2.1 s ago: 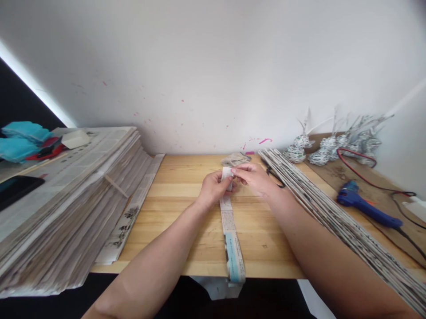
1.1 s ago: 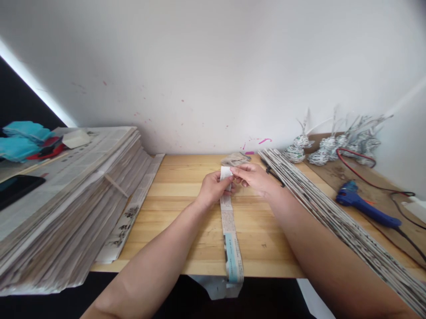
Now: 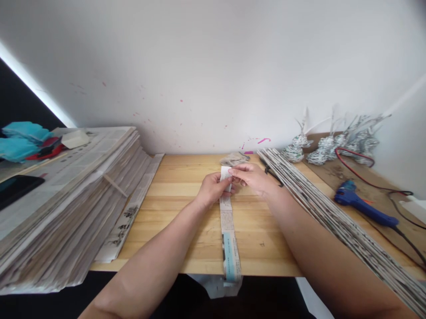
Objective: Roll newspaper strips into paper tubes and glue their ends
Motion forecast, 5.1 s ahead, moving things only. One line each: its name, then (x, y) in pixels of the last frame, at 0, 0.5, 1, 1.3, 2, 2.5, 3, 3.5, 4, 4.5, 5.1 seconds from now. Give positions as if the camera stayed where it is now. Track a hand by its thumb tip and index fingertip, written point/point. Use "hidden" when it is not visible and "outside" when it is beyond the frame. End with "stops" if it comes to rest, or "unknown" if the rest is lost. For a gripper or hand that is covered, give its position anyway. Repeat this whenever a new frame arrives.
left hand: (236, 177)/(235, 179) (236, 178)/(237, 179) (238, 180)/(238, 179) (240, 180)/(238, 182) (236, 177)/(235, 179) (236, 176)/(238, 179) (238, 178)/(238, 183) (240, 178)/(242, 183) (240, 181)/(241, 184) (242, 181)/(242, 187) (245, 182)/(245, 189)

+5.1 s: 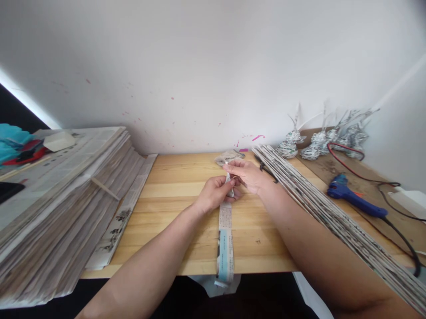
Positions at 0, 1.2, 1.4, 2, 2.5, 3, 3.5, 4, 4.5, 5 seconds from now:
left hand: (239, 180)/(240, 186) (241, 182)/(242, 187) (243, 183)/(244, 189) (237, 179)/(240, 185) (236, 178)/(242, 183) (235, 176)/(240, 180) (239, 182)/(244, 186) (243, 186)/(245, 190) (246, 188)/(246, 191) (245, 189)/(249, 192)
right hand: (223, 166)/(228, 170) (228, 163)/(225, 168) (227, 163)/(233, 169) (235, 154)/(234, 158) (235, 164)/(238, 165) (237, 160)/(234, 161) (231, 163)/(224, 166) (232, 161)/(228, 165) stops

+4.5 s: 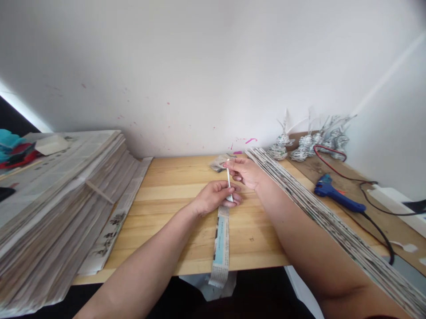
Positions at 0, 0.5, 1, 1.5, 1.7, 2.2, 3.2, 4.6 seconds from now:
newspaper strip: (223, 218) (225, 216) (225, 217) (225, 219) (225, 218) (222, 209) (226, 217) (224, 217)
left hand: (239, 188)/(240, 191) (238, 189)/(242, 192) (238, 190)/(242, 192) (241, 193)/(243, 195) (240, 191)/(242, 193) (228, 177)/(231, 179) (238, 189)/(242, 193) (240, 196)/(245, 202)
right hand: (226, 163)/(226, 167) (228, 160)/(224, 165) (224, 165)/(222, 168) (226, 161)/(228, 167) (225, 164)/(223, 169) (224, 160)/(222, 165) (218, 171)/(223, 173) (227, 162)/(224, 167)

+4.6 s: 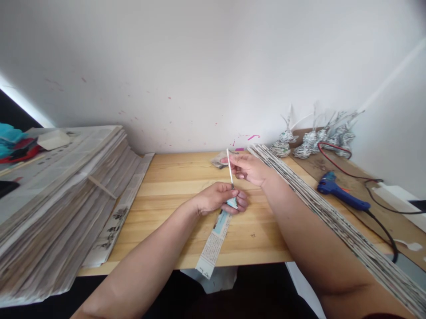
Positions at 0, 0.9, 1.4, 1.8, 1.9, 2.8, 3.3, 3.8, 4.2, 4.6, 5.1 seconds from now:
newspaper strip: (225, 214) (226, 208) (226, 206) (227, 202) (228, 201) (225, 194) (219, 189) (220, 189) (218, 189) (216, 188) (214, 188)
left hand: (242, 192)/(246, 199) (239, 188)/(243, 192) (238, 186)/(243, 193) (237, 186)/(243, 192) (238, 186)/(243, 192) (230, 175)/(236, 181) (211, 163)/(217, 163) (209, 162)/(218, 162) (210, 163)/(218, 162) stops
right hand: (229, 159)/(225, 164) (223, 172)/(224, 174) (223, 168)/(225, 170) (223, 170)/(227, 172) (225, 167)/(224, 171) (227, 157)/(223, 163) (215, 171)/(218, 172) (217, 167)/(217, 171) (217, 171)/(216, 172) (220, 174)/(220, 176) (220, 176)/(226, 181)

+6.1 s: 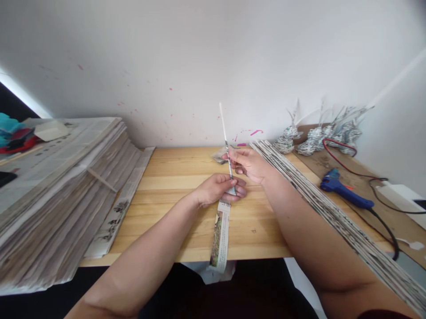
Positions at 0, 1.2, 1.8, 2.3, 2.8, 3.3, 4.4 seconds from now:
left hand: (241, 182)/(246, 185) (236, 176)/(244, 181) (233, 175)/(242, 178) (236, 177)/(244, 181) (242, 183)/(248, 189) stops
right hand: (228, 155)/(225, 160) (230, 157)/(234, 152) (236, 157)/(237, 159) (226, 157)/(217, 167) (224, 163)/(222, 167) (227, 161)/(223, 167) (226, 164)/(230, 166)

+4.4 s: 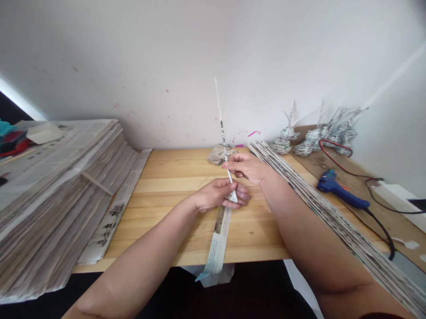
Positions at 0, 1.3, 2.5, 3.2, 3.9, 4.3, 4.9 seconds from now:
newspaper strip: (232, 193) (233, 194) (234, 191) (235, 194) (213, 166) (209, 164) (214, 168)
left hand: (240, 184)/(246, 192) (241, 185)/(247, 192) (242, 187)/(248, 194) (242, 187)/(247, 198) (211, 155)/(215, 158) (207, 156)/(213, 157) (211, 160)/(218, 160)
right hand: (223, 166)/(228, 168) (227, 161)/(226, 166) (228, 157)/(228, 164) (230, 154)/(224, 158) (212, 168)/(211, 164) (212, 170)/(214, 174) (223, 174)/(223, 174)

